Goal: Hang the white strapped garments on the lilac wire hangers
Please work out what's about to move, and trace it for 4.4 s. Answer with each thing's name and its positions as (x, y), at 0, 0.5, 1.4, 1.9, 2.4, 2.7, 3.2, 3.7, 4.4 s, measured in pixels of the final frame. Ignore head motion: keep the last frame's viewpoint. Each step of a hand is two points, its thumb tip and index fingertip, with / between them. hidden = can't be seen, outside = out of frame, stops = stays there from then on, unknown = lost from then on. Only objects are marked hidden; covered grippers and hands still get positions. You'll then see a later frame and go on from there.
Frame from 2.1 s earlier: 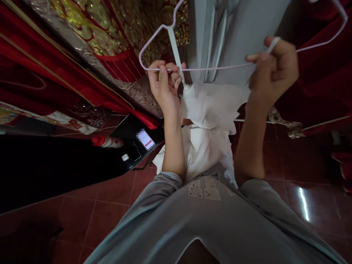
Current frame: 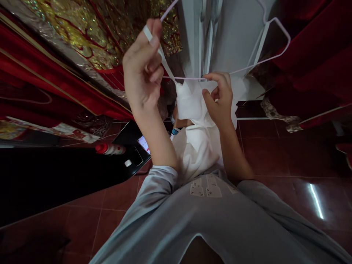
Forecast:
lilac wire hanger: (213, 77) (210, 78) (213, 74) (216, 74) (222, 70) (219, 71) (227, 74) (229, 74) (230, 69)
white strapped garment: (202, 109) (196, 111) (202, 112) (202, 111) (211, 109) (202, 111) stops
left hand: (151, 38)/(157, 27) (153, 71)/(160, 71) (166, 72)/(167, 75) (167, 76)/(167, 75) (170, 76)/(169, 75) (171, 76)/(170, 75) (132, 85)/(129, 76) (164, 53)/(155, 46) (161, 70)/(165, 76)
right hand: (202, 90)/(204, 78) (202, 91)/(204, 78) (241, 74)/(242, 73) (271, 36)/(263, 32) unknown

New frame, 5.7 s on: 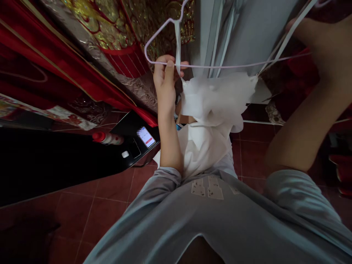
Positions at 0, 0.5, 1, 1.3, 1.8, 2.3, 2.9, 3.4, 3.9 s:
lilac wire hanger: (242, 66) (242, 65) (239, 70) (237, 70) (233, 68) (233, 68) (238, 67) (240, 67) (245, 68)
white strapped garment: (215, 105) (210, 108) (212, 106) (210, 102) (208, 107) (213, 108) (216, 109) (218, 104) (223, 108)
left hand: (171, 62)/(174, 64) (173, 65)/(177, 66) (176, 57)/(191, 72) (130, 18)/(162, 4) (179, 64)/(189, 58) (175, 63)/(185, 63) (174, 63)/(176, 62) (175, 63)/(176, 62) (178, 64)/(180, 63)

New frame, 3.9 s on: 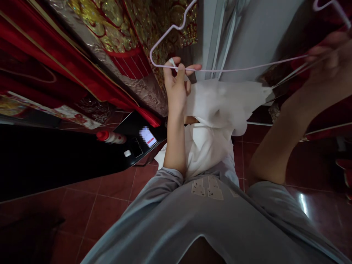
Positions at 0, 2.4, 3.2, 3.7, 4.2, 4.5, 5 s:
lilac wire hanger: (245, 68) (237, 73) (243, 67) (242, 68) (244, 67) (238, 74) (237, 73)
white strapped garment: (223, 109) (212, 109) (223, 106) (220, 104) (217, 107) (212, 110) (212, 107)
left hand: (179, 65)/(180, 64) (162, 58)/(167, 59) (173, 63)/(182, 68) (172, 59)/(180, 67) (177, 66)/(184, 70) (179, 72)/(187, 73) (190, 56)/(204, 61)
right hand: (351, 40)/(337, 29) (231, 77)/(255, 45) (324, 46)/outside (331, 12)/outside unknown

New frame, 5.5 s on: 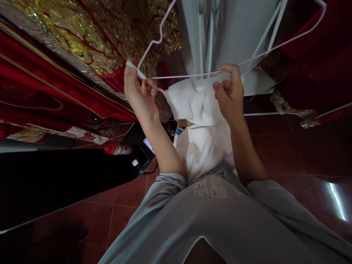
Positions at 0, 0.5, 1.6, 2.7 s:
lilac wire hanger: (224, 70) (211, 69) (213, 72) (213, 70)
white strapped garment: (198, 107) (200, 111) (206, 110) (215, 106)
left hand: (132, 70)/(136, 58) (164, 74)/(177, 73) (165, 74)/(177, 75) (169, 76)/(178, 76)
right hand: (215, 83)/(218, 73) (214, 83)/(224, 64) (239, 77)/(236, 68) outside

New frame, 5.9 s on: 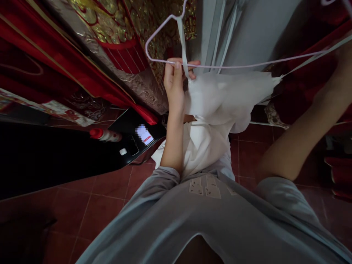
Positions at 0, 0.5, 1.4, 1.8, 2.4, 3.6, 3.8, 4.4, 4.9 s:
white strapped garment: (224, 103) (218, 102) (208, 108) (211, 107) (203, 106) (220, 102) (222, 105) (214, 110) (211, 108)
left hand: (177, 63)/(184, 68) (176, 62)/(183, 68) (179, 72)/(191, 71) (170, 56)/(192, 57) (155, 67)/(154, 57) (186, 65)/(194, 65) (186, 64)/(190, 58) (179, 71)/(184, 74) (155, 61)/(151, 47)

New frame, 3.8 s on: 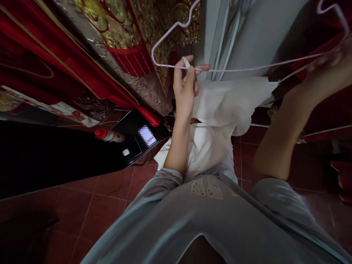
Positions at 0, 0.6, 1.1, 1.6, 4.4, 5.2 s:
white strapped garment: (225, 107) (218, 112) (214, 109) (217, 110) (219, 108) (215, 106)
left hand: (190, 67)/(194, 61) (183, 74)/(188, 77) (160, 64)/(157, 51) (193, 35)/(193, 38) (184, 63)/(192, 65) (141, 7)/outside

